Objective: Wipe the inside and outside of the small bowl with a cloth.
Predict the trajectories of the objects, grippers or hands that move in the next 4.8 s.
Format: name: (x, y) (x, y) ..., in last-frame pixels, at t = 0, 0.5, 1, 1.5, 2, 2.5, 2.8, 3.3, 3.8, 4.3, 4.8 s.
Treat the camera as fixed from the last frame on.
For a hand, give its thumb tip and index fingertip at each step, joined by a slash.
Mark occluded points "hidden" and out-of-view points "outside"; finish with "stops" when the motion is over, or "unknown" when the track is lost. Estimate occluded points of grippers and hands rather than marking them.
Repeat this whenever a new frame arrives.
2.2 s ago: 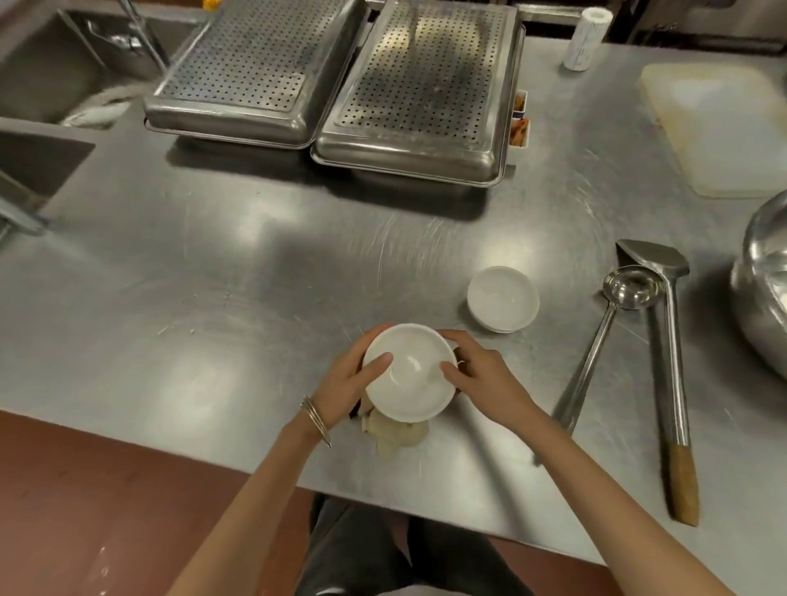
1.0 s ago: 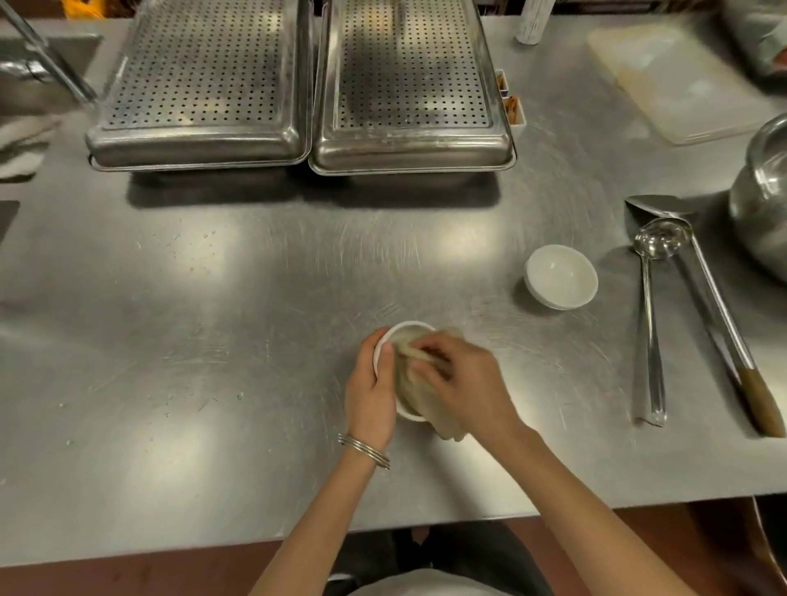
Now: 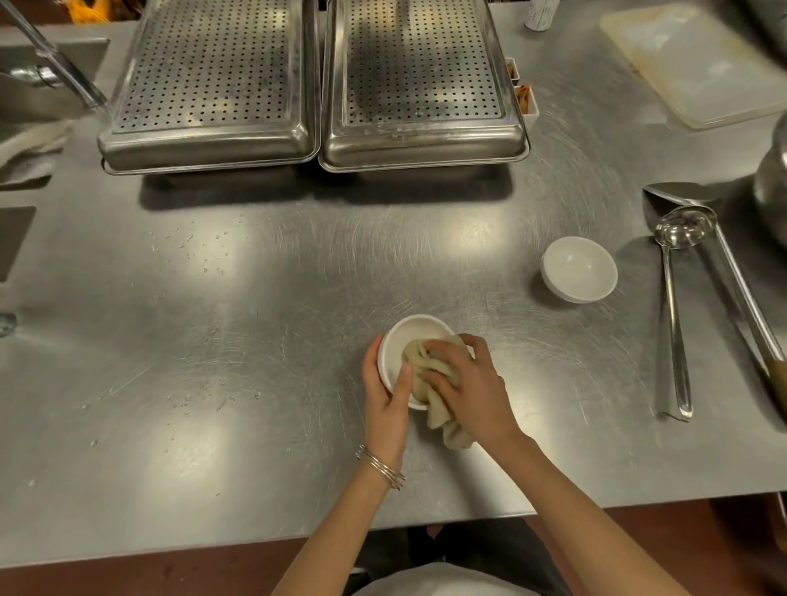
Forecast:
small white bowl: (416, 359) (421, 369) (425, 357) (423, 378) (427, 390) (418, 370) (423, 386) (433, 392) (421, 375) (412, 374) (407, 374)
beige cloth: (434, 387) (438, 397) (433, 398) (446, 399) (444, 395) (443, 403) (446, 398) (446, 404) (495, 406) (483, 403) (487, 411)
left hand: (409, 361)/(390, 334) (405, 351)/(408, 327) (397, 352)/(397, 324) (414, 370)/(393, 327) (403, 373)/(426, 339) (403, 393)/(395, 340) (407, 388)/(411, 338) (408, 403)/(417, 352) (387, 378)/(409, 336) (380, 365)/(384, 333) (442, 430)/(443, 395)
right hand: (425, 369)/(425, 343) (425, 383)/(423, 359) (414, 381)/(420, 353) (427, 388)/(444, 338) (427, 388)/(431, 329) (420, 376)/(447, 332) (429, 376)/(436, 334) (430, 377)/(454, 353) (492, 377)/(498, 348) (477, 377)/(479, 355) (485, 389)/(482, 363)

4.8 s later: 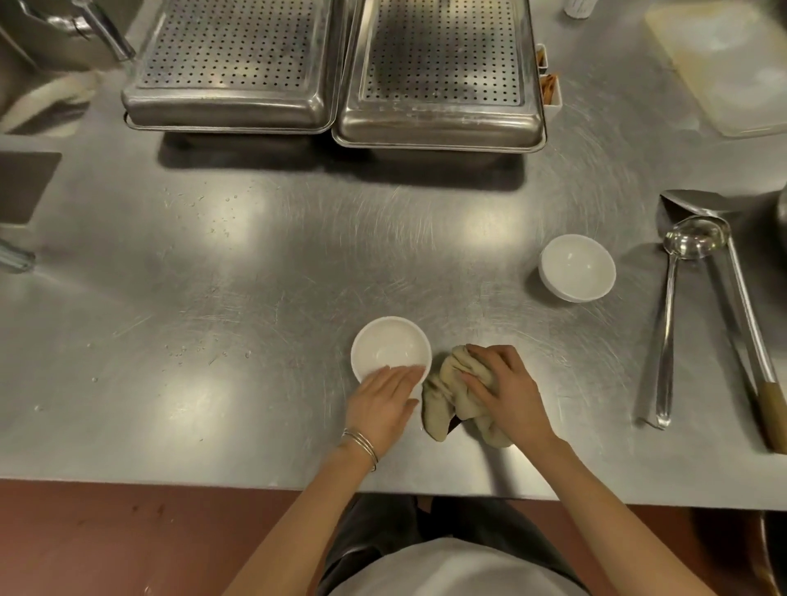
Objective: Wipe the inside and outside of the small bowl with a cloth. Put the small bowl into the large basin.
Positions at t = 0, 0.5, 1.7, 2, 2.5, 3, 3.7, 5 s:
small white bowl: (391, 351) (407, 334) (374, 310) (375, 309) (386, 307) (378, 319) (458, 329) outside
beige cloth: (460, 393) (441, 355) (421, 349) (440, 353) (435, 349) (438, 333) (456, 361) (456, 361)
left hand: (418, 408)/(423, 375) (414, 348)/(416, 333) (349, 290)/(364, 285) (348, 294)/(363, 282) (376, 312)/(383, 289) (379, 327)/(375, 298) (430, 353)/(438, 340) outside
right hand: (464, 373)/(465, 349) (430, 338)/(427, 306) (402, 342)/(400, 321) (427, 329)/(433, 314) (426, 324)/(425, 306) (423, 298)/(425, 283) (492, 336)/(482, 313) outside

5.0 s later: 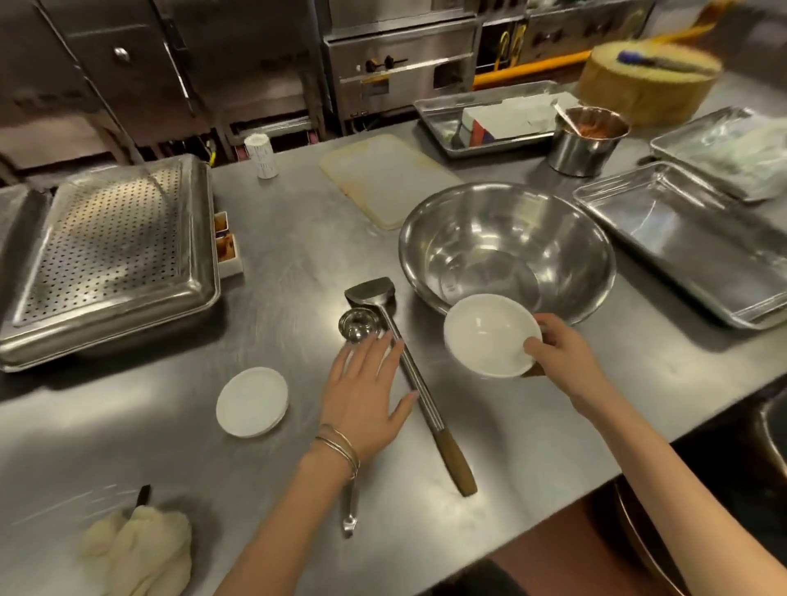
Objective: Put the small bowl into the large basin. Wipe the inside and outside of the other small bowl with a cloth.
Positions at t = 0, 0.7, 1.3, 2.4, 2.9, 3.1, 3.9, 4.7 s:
small white bowl: (492, 335) (498, 276) (483, 269) (488, 266) (488, 266) (488, 266) hidden hidden
small white bowl: (252, 402) (252, 402) (252, 402) (252, 402) (252, 402) (254, 399) outside outside
beige cloth: (141, 551) (141, 551) (141, 551) (141, 551) (138, 554) (143, 557) (77, 574) outside
left hand: (412, 388)/(393, 349) (501, 316)/(483, 323) (496, 316)/(484, 327) (223, 551)/(226, 501) (157, 549)/(160, 519) (161, 547)/(171, 516) outside outside
right hand: (526, 342)/(518, 322) (526, 276)/(522, 260) (504, 270)/(505, 261) (345, 483)/(337, 435) (268, 412)/(282, 374) (270, 407)/(286, 369) outside/(22, 563) outside

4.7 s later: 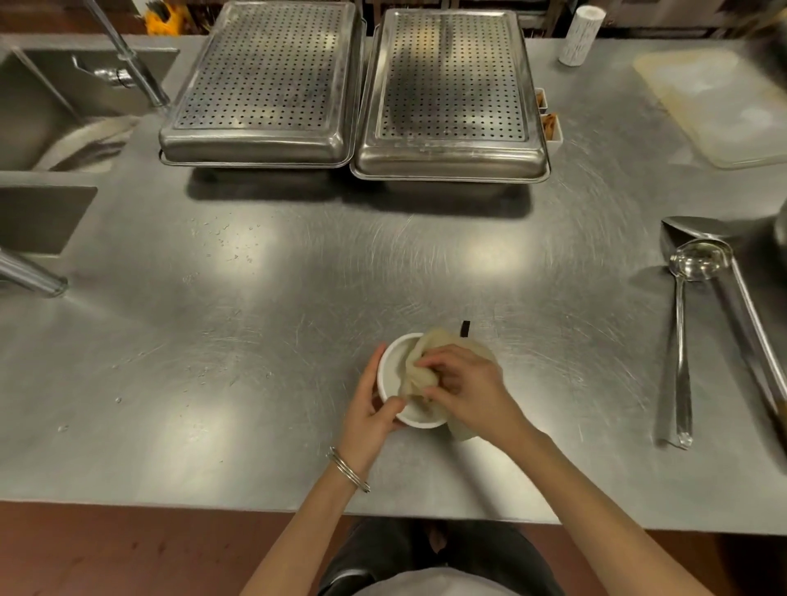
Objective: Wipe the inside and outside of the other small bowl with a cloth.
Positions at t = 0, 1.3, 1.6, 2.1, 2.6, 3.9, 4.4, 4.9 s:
small white bowl: (414, 381) (424, 387) (416, 383) (417, 361) (423, 362) (415, 369) (402, 373) (394, 360)
beige cloth: (440, 372) (448, 395) (447, 401) (439, 403) (452, 400) (452, 406) (449, 405) (435, 405)
left hand: (408, 399)/(389, 348) (427, 389)/(405, 350) (394, 386)/(406, 338) (402, 387)/(388, 335) (415, 372)/(402, 323) (415, 396)/(403, 336) (392, 397)/(393, 335) (396, 389)/(366, 334)
right hand: (418, 389)/(415, 364) (416, 380)/(448, 330) (424, 389)/(435, 333) (419, 376)/(446, 334) (435, 367)/(453, 354) (426, 351)/(445, 341) (403, 373)/(421, 325) (398, 369)/(428, 323)

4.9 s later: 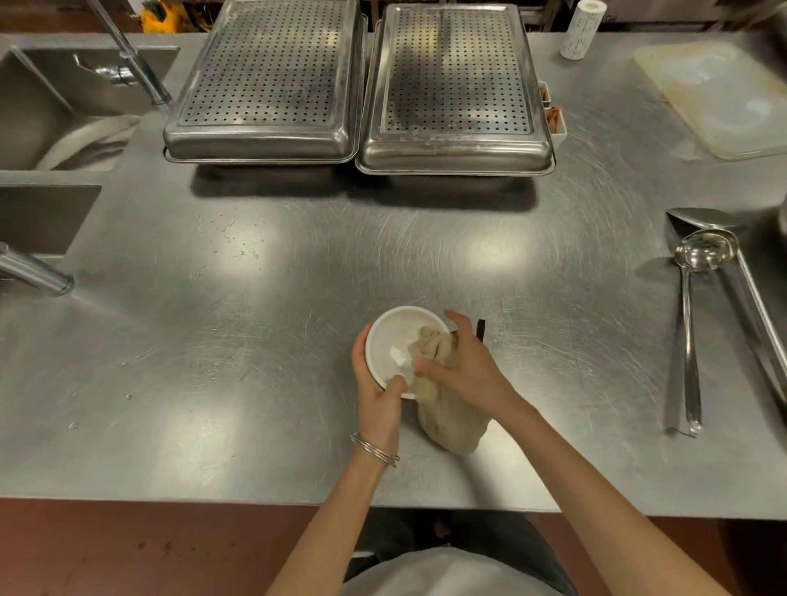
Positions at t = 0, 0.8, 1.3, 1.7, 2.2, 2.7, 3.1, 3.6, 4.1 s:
small white bowl: (406, 351) (414, 363) (415, 376) (432, 375) (414, 361) (430, 364) (431, 361) (438, 369) (429, 341)
beige cloth: (448, 396) (446, 400) (460, 399) (473, 401) (482, 375) (459, 372) (464, 374) (477, 376) (477, 365)
left hand: (409, 380)/(378, 326) (416, 389)/(398, 333) (398, 382)/(401, 340) (424, 399)/(415, 346) (420, 383)/(413, 376) (433, 358)/(434, 349) (434, 364)/(428, 351) (446, 356)/(451, 338) (424, 337)/(426, 329)
right hand: (411, 360)/(438, 315) (423, 369)/(429, 319) (436, 363)/(441, 334) (459, 366)/(452, 350) (483, 326)/(479, 316) (450, 314)/(444, 297) (458, 312)/(452, 310) (444, 318)/(449, 321) (499, 304)/(486, 300)

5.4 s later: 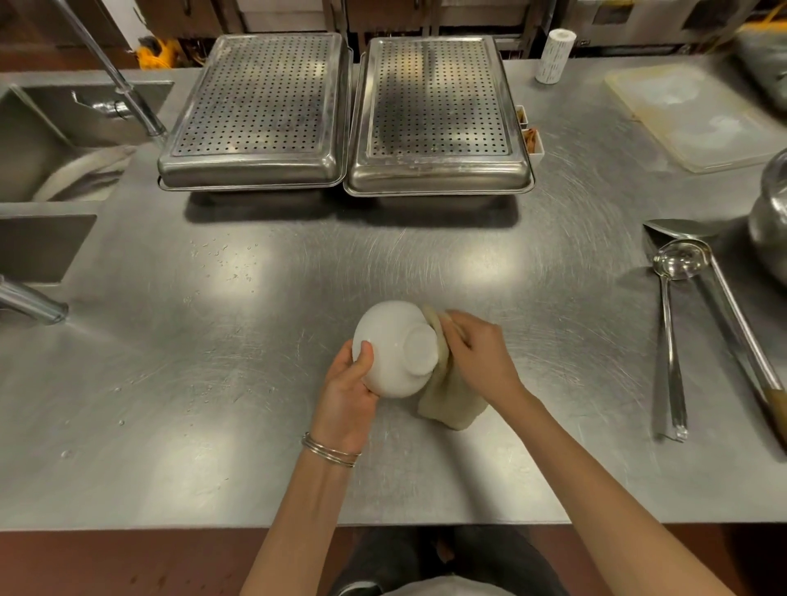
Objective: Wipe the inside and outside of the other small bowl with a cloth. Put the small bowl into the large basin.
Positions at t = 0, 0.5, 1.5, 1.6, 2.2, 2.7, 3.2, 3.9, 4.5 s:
small white bowl: (396, 349) (385, 338) (695, 390) outside outside outside outside outside outside
beige cloth: (451, 381) (442, 403) (418, 381) stops
left hand: (370, 344)/(382, 328) (382, 346)/(378, 335) (607, 401)/(576, 349) (679, 419)/(627, 374) outside outside outside outside outside
right hand: (440, 325)/(424, 331) (446, 365)/(439, 344) (732, 410)/(727, 371) outside outside outside outside outside outside

